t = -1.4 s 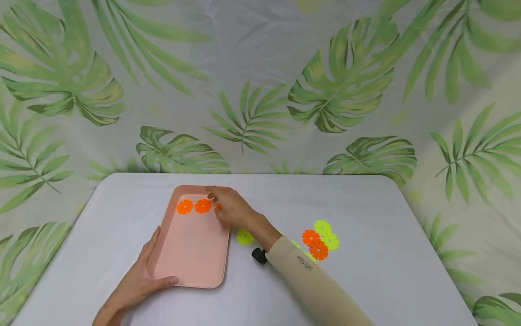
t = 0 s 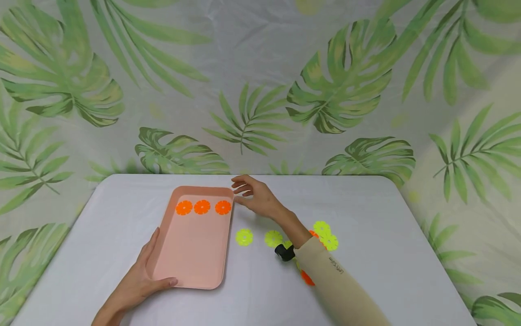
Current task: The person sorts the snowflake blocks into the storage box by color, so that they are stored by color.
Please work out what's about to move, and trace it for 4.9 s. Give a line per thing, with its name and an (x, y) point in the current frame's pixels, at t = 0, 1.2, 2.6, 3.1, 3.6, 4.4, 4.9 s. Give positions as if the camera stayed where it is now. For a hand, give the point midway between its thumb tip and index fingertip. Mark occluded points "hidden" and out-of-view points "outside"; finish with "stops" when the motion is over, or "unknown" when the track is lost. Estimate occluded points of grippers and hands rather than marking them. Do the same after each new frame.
orange snowflake block: (318, 250) (318, 250) (318, 250) (318, 250) (318, 249) (312, 242) (299, 234)
right hand: (237, 191) (279, 206) (308, 231) (315, 243) (320, 247) (315, 239) (302, 230)

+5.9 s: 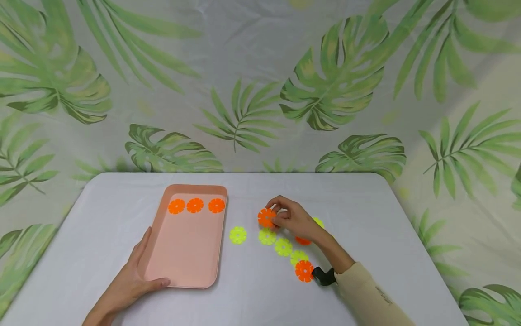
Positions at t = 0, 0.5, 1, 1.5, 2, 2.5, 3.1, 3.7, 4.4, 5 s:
orange snowflake block: (267, 218) (253, 219) (240, 217) (229, 215) (219, 215) (214, 215) (211, 220) (211, 223) stops
right hand: (272, 214) (258, 214) (246, 214) (236, 212) (227, 212) (220, 211) (216, 215) (217, 218) (218, 212) (234, 203)

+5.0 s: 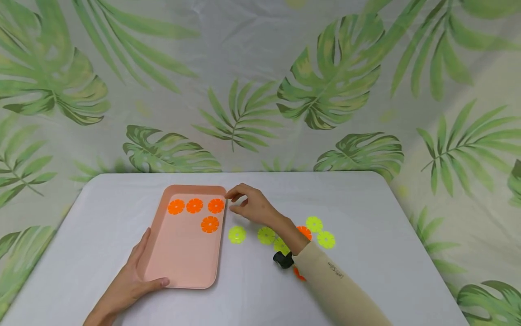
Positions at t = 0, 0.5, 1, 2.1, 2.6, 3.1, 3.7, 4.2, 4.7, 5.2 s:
orange snowflake block: (303, 235) (303, 235) (303, 235) (303, 235) (303, 235) (302, 233) (302, 230) (299, 227) (290, 222) (278, 220)
right hand: (232, 203) (253, 202) (267, 208) (299, 225) (305, 232) (304, 233) (304, 231) (300, 229) (292, 223) (282, 219)

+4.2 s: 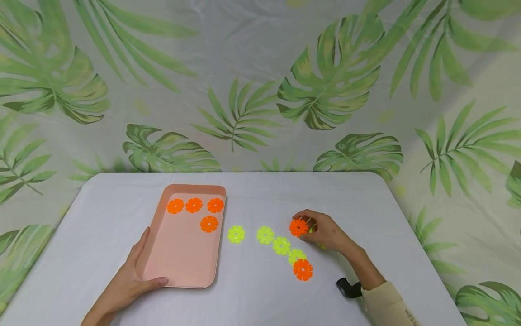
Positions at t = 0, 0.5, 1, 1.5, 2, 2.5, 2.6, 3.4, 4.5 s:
orange snowflake block: (298, 227) (289, 222) (278, 220) (266, 217) (254, 215) (245, 213) (242, 214) (222, 215) (200, 219)
right hand: (299, 229) (291, 223) (282, 219) (271, 214) (259, 213) (249, 211) (247, 211) (229, 211) (208, 215)

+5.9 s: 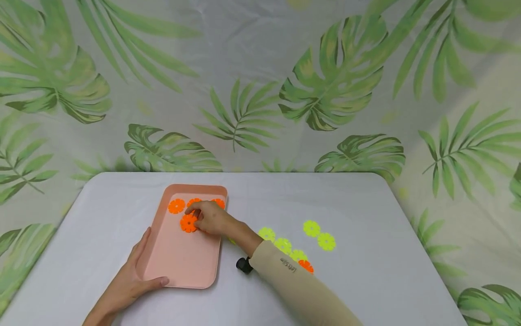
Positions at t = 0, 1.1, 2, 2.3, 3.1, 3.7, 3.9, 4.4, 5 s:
right hand: (197, 219) (199, 212) (240, 206) (248, 208) (269, 219) (284, 225) (288, 232) (295, 250) (303, 261)

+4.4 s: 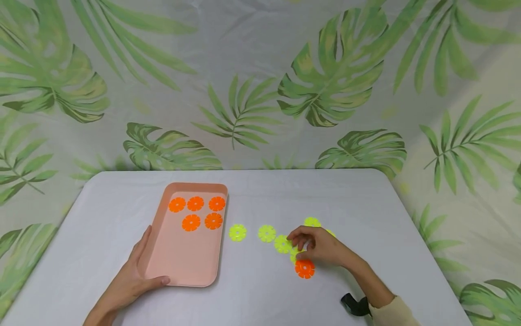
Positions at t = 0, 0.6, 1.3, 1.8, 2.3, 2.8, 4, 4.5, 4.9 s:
orange snowflake block: (305, 268) (305, 267) (303, 259) (300, 252) (287, 240) (277, 233) (254, 222) (240, 220) (230, 218)
right hand: (295, 248) (303, 258) (304, 258) (301, 249) (290, 237) (281, 228) (261, 219) (248, 217) (236, 215)

